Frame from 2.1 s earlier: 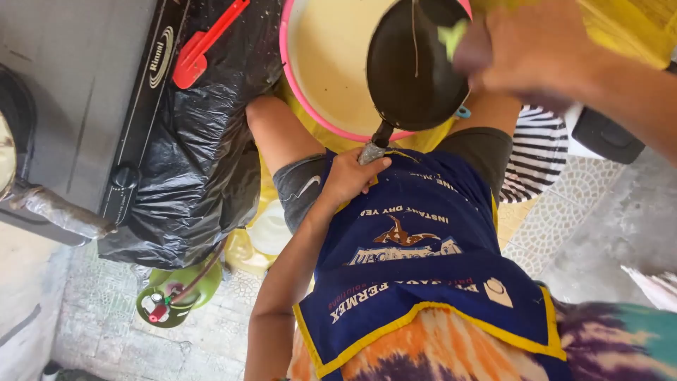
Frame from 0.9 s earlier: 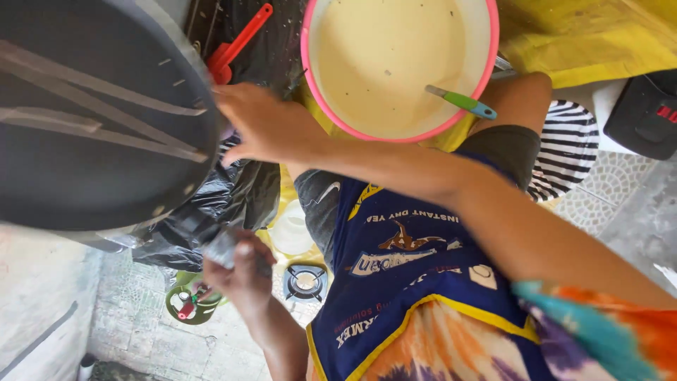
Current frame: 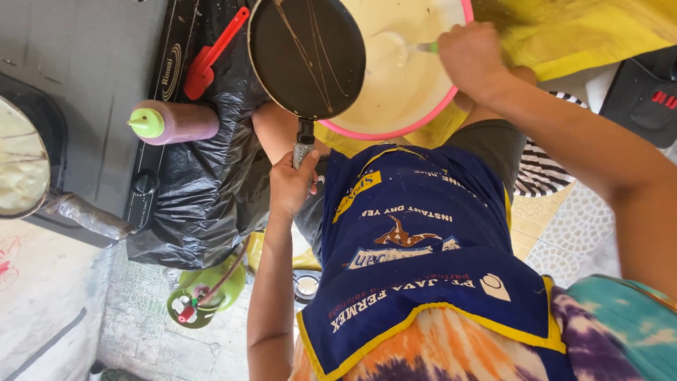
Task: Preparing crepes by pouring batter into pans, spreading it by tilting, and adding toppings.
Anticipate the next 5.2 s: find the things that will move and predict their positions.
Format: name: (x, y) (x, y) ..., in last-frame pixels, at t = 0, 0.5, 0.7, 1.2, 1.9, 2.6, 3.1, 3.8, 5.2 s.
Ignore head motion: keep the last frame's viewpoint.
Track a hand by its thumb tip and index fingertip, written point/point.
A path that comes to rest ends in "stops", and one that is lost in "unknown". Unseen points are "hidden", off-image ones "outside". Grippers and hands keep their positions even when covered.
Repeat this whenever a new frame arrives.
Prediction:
black frying pan with wrapped handle: (307, 55) (336, 38) (340, 37) (311, 25) (380, 6) (407, 46) (435, 42) (347, 47) (363, 63)
ladle with green handle: (418, 48) (473, 60) (454, 56) outside (441, 50) (478, 13) (487, 18) (449, 103) (460, 122)
left hand: (313, 155)/(314, 166) (314, 126)/(293, 127) (317, 115)/(317, 134) (288, 114)/(301, 136) (364, 109)/(374, 129) (370, 152)/(364, 162) (386, 168)/(382, 175) (308, 151)/(288, 167) (303, 152)/(297, 158)
right hand: (449, 44)/(453, 46) (543, 86)/(547, 51) (527, 85)/(533, 50) (506, 49)/(503, 4) (521, 93)/(519, 58) (532, 81)/(541, 40) (547, 81)/(554, 37) (467, 97)/(500, 119) (146, 240)/(153, 206)

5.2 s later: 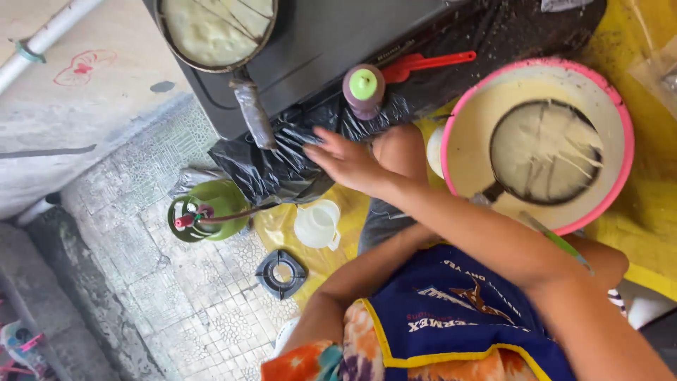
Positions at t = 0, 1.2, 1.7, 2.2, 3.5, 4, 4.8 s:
black frying pan with wrapped handle: (546, 151) (248, 19) (254, 36) stops
black frying pan with wrapped handle: (217, 21) (652, 85) hidden hidden (441, 129) (567, 203) (252, 52)
squeeze bottle of chocolate sauce with green cap: (364, 91) (364, 91) (364, 91) (364, 91) (568, 207) (627, 302) (409, 118)
left hand: (437, 176)/(426, 177) (241, 103)/(267, 110) unknown
right hand: (309, 149)/(318, 127) outside/(641, 187) outside outside (538, 203)/(586, 177) (588, 282)/(624, 264) (393, 147)/(412, 100)

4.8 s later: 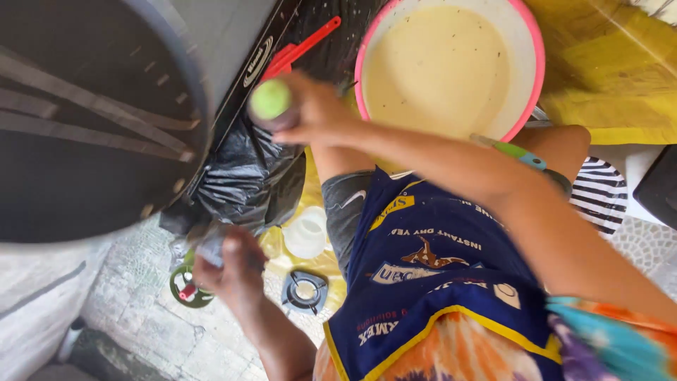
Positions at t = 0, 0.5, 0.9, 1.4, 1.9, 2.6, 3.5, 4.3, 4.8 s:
black frying pan with wrapped handle: (85, 116) (280, 48) (423, 82) (431, 66) (415, 48) (423, 32) (499, 72) (519, 79) (493, 67)
squeeze bottle of chocolate sauce with green cap: (277, 106) (254, 119) (238, 129) stops
ladle with green handle: (502, 148) (502, 148) (521, 121) (545, 112) (521, 66) (533, 80) (586, 69) (579, 64) (505, 140)
left hand: (233, 236)/(236, 232) (327, 199)/(325, 198) (385, 163)/(381, 176) (377, 136)/(355, 141) (375, 114)/(372, 139) (411, 138)/(417, 152) (425, 163)/(413, 178) (427, 165)/(417, 181) (390, 141)/(365, 155)
right hand: (285, 139)/(275, 86) (427, 123)/(431, 112) (548, 134)/(552, 135) (608, 151)/(613, 119) (573, 108)/(573, 73) (600, 134)/(602, 99) (614, 134)/(636, 101) (602, 127)/(631, 97) (532, 163)/(531, 164)

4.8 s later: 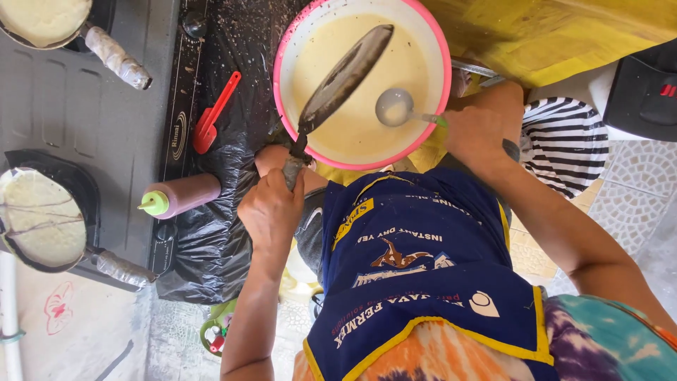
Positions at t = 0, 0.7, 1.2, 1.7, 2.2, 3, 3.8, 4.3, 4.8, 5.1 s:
black frying pan with wrapped handle: (347, 78) (339, 71) (301, 95) (111, 74) outside outside stops
black frying pan with wrapped handle: (44, 13) hidden hidden outside outside hidden outside (99, 231) (377, 118) (377, 105)
squeeze bottle of chocolate sauce with green cap: (182, 195) (182, 195) (182, 195) (182, 195) (182, 195) (182, 195) (182, 195) (210, 148) (463, 103) (494, 105)
ladle with green handle: (423, 116) (417, 127) (432, 139) stops
left hand: (301, 167)/(282, 189) (314, 157)/(291, 173) (321, 174)/(323, 191) (186, 138)/(211, 152) (54, 56)/(85, 58) (258, 152)/(295, 158) (177, 295)/(168, 286) (213, 290)/(220, 289) (362, 206)/(357, 217) (364, 195)/(361, 205)
right hand: (456, 129)/(456, 130) (433, 137)/(437, 130) (206, 90)/(205, 67) outside (430, 30)/(391, 35) outside (201, 184)/(182, 162) (196, 183)/(180, 140) (428, 132)/(451, 91) (458, 132)/(488, 93)

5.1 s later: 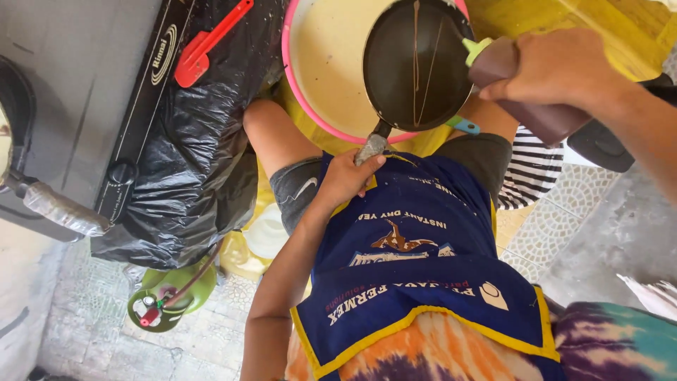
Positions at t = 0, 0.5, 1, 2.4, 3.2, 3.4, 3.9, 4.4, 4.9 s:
black frying pan with wrapped handle: (419, 64) (131, 47) outside (355, 17) outside outside (417, 23) (440, 16) (392, 2)
squeeze bottle of chocolate sauce with green cap: (524, 90) (365, 26) (152, 114) stops
ladle with green handle: (460, 123) (460, 123) (460, 123) (425, 35) (442, 3) (435, 31) (449, 17) (465, 13) (473, 31)
left hand: (381, 160)/(373, 171) (247, 189)/(247, 186) (180, 271)/(178, 262) (309, 95)/(309, 117) (339, 112)/(343, 117) (348, 93)/(356, 109) (364, 118)/(353, 135) (388, 137)/(387, 143) (350, 107)/(345, 119)
right hand: (488, 109)/(520, 77) (346, 61)/outside (189, 153)/(159, 82) (492, 67)/(491, 37) (524, 56)/(521, 18) (506, 74)/(511, 38) (497, 71)/(511, 39) (519, 75)/(530, 36) (523, 92)/(535, 65)

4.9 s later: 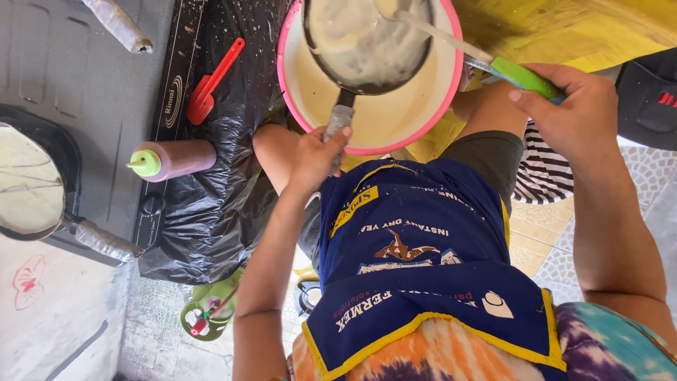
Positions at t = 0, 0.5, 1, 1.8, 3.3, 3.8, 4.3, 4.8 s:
black frying pan with wrapped handle: (25, 180) (25, 180) (25, 180) (25, 180) outside outside outside outside
black frying pan with wrapped handle: (368, 34) (359, 42) (358, 48) (329, 42) outside outside stops
ladle with green handle: (460, 44) (433, 105) (427, 116) (442, 120) stops
left hand: (346, 131)/(345, 141) (308, 131)/(287, 137) (314, 130)/(293, 142) (309, 150)/(297, 149) (71, 263)/(95, 223) unknown
right hand: (520, 99)/(529, 70) (462, 120)/(459, 110) (449, 124)/(451, 128) (205, 245)/(186, 227) (483, 76)/(440, 60) unknown

